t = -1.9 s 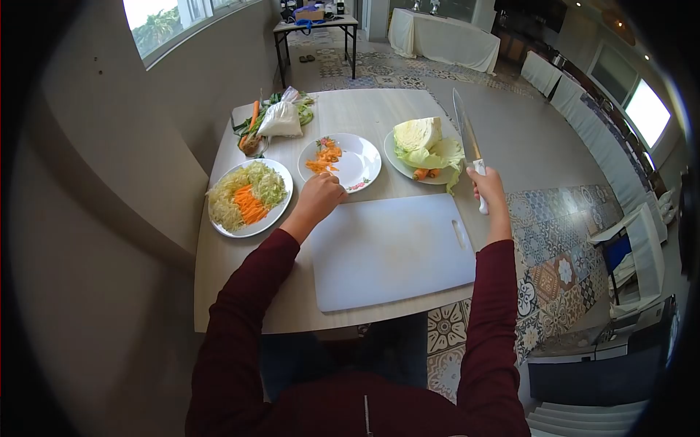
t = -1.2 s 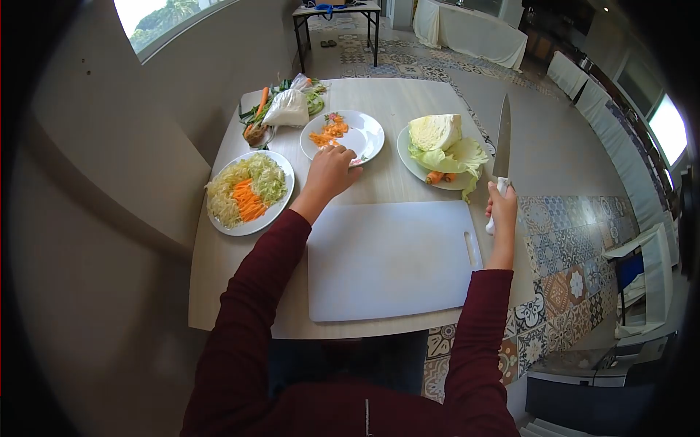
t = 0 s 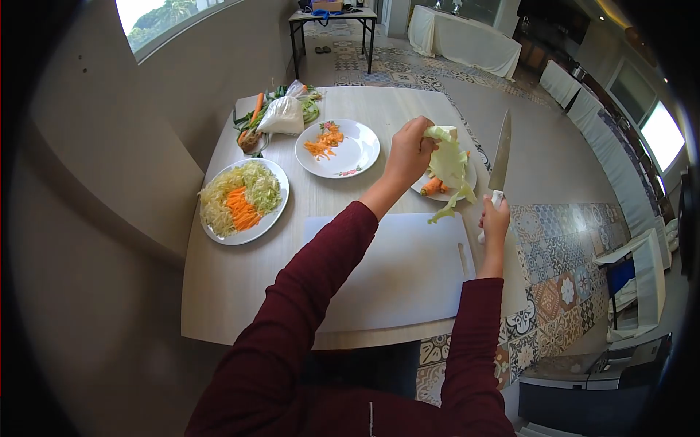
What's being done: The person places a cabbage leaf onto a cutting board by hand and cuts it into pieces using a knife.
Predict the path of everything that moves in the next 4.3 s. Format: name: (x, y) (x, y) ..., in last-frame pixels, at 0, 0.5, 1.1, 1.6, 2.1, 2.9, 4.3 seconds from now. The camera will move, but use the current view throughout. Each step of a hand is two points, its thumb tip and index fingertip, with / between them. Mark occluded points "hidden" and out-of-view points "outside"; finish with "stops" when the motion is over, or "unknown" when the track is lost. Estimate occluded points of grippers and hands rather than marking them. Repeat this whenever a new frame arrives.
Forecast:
white-handled kitchen knife: (499, 177) (494, 172) (473, 240) (468, 238) (437, 238) (394, 227) (414, 261)
cabbage leaf with thick rib: (450, 164) (404, 177) (361, 254) (327, 258) (318, 252) (349, 233) (348, 236)
left hand: (426, 138)/(430, 130) (370, 165)/(372, 159) (334, 236)/(330, 230) (296, 231)/(286, 204) (294, 235)/(299, 218) (314, 214)/(315, 194) (323, 279)/(328, 278)
right hand: (485, 194)/(487, 200) (478, 191)/(480, 202) (468, 273)/(477, 275) (455, 272)/(463, 275) (434, 281)/(447, 279) (367, 271)/(379, 271) (412, 300)/(416, 295)

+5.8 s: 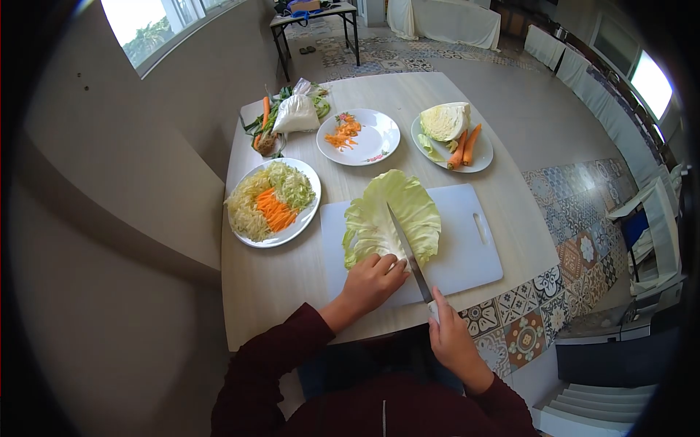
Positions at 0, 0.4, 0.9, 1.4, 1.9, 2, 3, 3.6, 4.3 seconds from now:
white-handled kitchen knife: (413, 265) (413, 268) (415, 277) (413, 271) (417, 277) (423, 288) (445, 319) (454, 304) (417, 285)
right hand: (431, 320)/(437, 286) (436, 328)/(438, 290) (437, 339)/(438, 301) (430, 326)/(431, 288) (435, 329)/(437, 290) (439, 341)/(442, 301) (476, 375)/(470, 339) (473, 357)/(475, 318) (431, 335)/(434, 297)

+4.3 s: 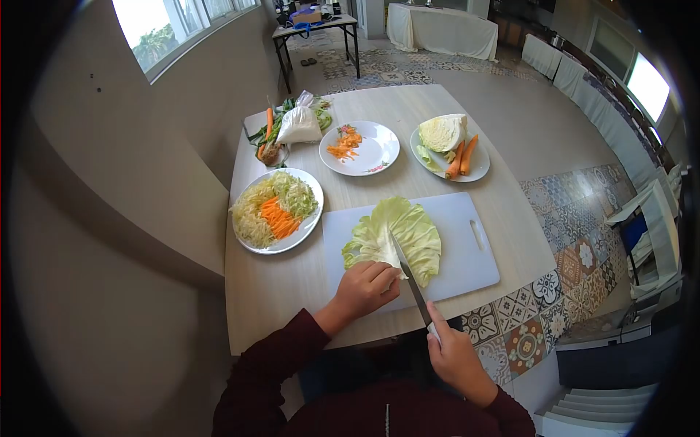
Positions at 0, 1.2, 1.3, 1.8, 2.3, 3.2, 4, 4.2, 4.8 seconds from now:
white-handled kitchen knife: (416, 290) (396, 244) (399, 251) (431, 308) (443, 213) (467, 191) (403, 190) (391, 198) (435, 205)
cabbage leaf with thick rib: (394, 239) (390, 237) (390, 239) (391, 235) (388, 236) (370, 240) (361, 242) (363, 244) (376, 240)
cut cabbage leaf half: hidden hidden hidden hidden (419, 244) (455, 234) stops
left hand: (393, 279)/(396, 273) (391, 286)/(395, 278) (392, 284)/(396, 276) (381, 267)/(380, 260) (368, 261)/(362, 251) (340, 250)/(337, 241) (331, 257)/(327, 240) (330, 263)/(328, 252) (344, 225)/(341, 216)
right hand: (430, 338)/(433, 300) (409, 284)/(409, 249) (411, 292)/(412, 258) (453, 357)/(454, 321) (445, 252)/(456, 248) (472, 231)/(480, 225) (407, 220)/(421, 226) (392, 231)/(406, 231) (429, 247)/(440, 249)

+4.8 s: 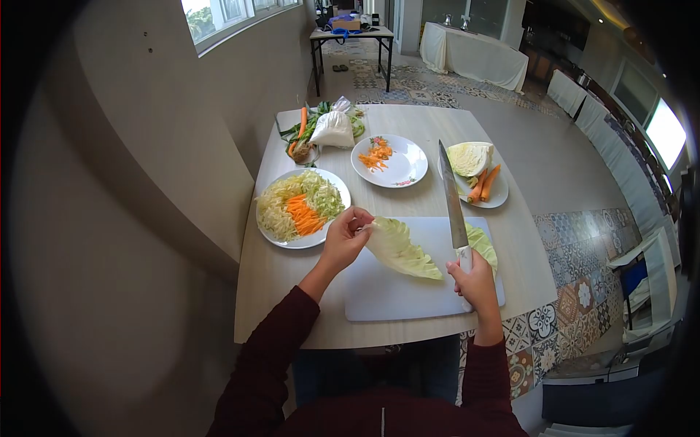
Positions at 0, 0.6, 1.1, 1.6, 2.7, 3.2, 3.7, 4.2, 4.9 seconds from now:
white-handled kitchen knife: (458, 225) (437, 267) (422, 262) (413, 264) (469, 308) (481, 328) (480, 276) (391, 204) (508, 192)
cabbage leaf with thick rib: (400, 249) (405, 261) (413, 251) (418, 251) (422, 258) (415, 258) (408, 258) (400, 265) (389, 250)
smaller cabbage leaf piece: hidden hidden hidden hidden hidden (420, 254) (420, 254) (412, 267) (486, 271)
left hand: (370, 231)/(370, 222) (382, 225)/(378, 212) (386, 225)/(381, 229) (387, 231)/(377, 229) (392, 233)/(386, 230) (382, 230)/(375, 226) (380, 233)/(375, 228) (385, 237)/(384, 230) (362, 215)/(358, 215)
right hand: (448, 263)/(457, 266) (451, 299)/(453, 284) (433, 299)/(434, 264) (435, 311)/(426, 275) (506, 350)/(487, 315) (512, 375)/(499, 342) (496, 320)/(504, 311) (394, 253)/(408, 231) (484, 240)/(500, 229)

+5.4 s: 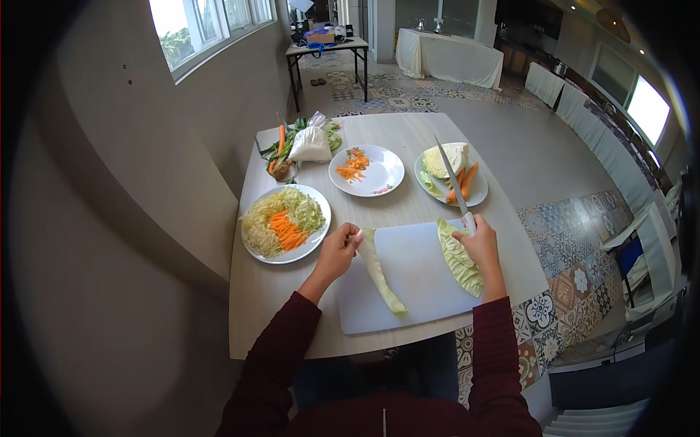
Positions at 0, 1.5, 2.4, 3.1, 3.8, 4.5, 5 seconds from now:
white-handled kitchen knife: (459, 199) (442, 252) (447, 251) (448, 251) (433, 276) (430, 280) (430, 286)
cabbage leaf with thick rib: (376, 272) (385, 254) (388, 256) (393, 267) (366, 264) (362, 266) (353, 268)
left hand: (361, 235)/(357, 237) (393, 271)/(387, 269) (378, 268)/(390, 254) (376, 278)/(386, 267) (384, 275)/(388, 265) (398, 271)/(403, 263) (398, 271)/(405, 262)
right hand: (454, 232)/(467, 224) (433, 289)/(440, 286) (435, 286)/(441, 284) (436, 286)/(441, 283) (446, 307)/(448, 283) (441, 322)/(442, 292) (447, 328)/(442, 298)

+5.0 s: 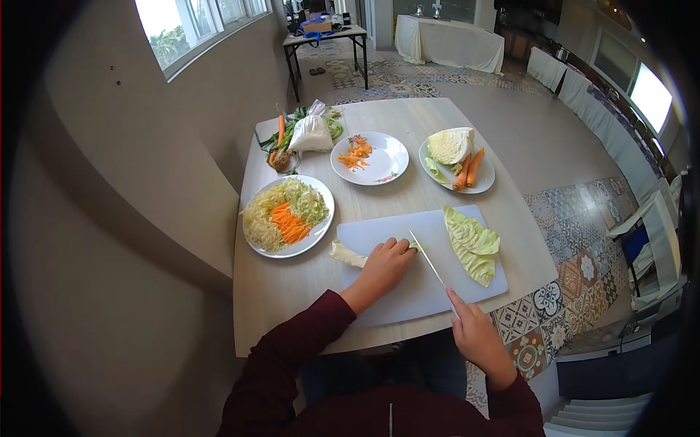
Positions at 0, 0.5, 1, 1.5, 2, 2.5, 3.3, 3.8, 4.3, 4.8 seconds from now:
white-handled kitchen knife: (439, 277) (434, 273) (436, 276) (440, 275) (443, 284) (448, 290) (448, 291) (446, 290) (433, 274) (446, 293)
right hand: (456, 321)/(451, 289) (456, 319)/(449, 288) (460, 320)/(453, 292) (464, 322)/(459, 291) (465, 331)/(463, 299) (468, 334)/(465, 302) (469, 333)/(465, 302) (468, 336)/(463, 304) (453, 317)/(449, 287) (467, 338)/(462, 306)

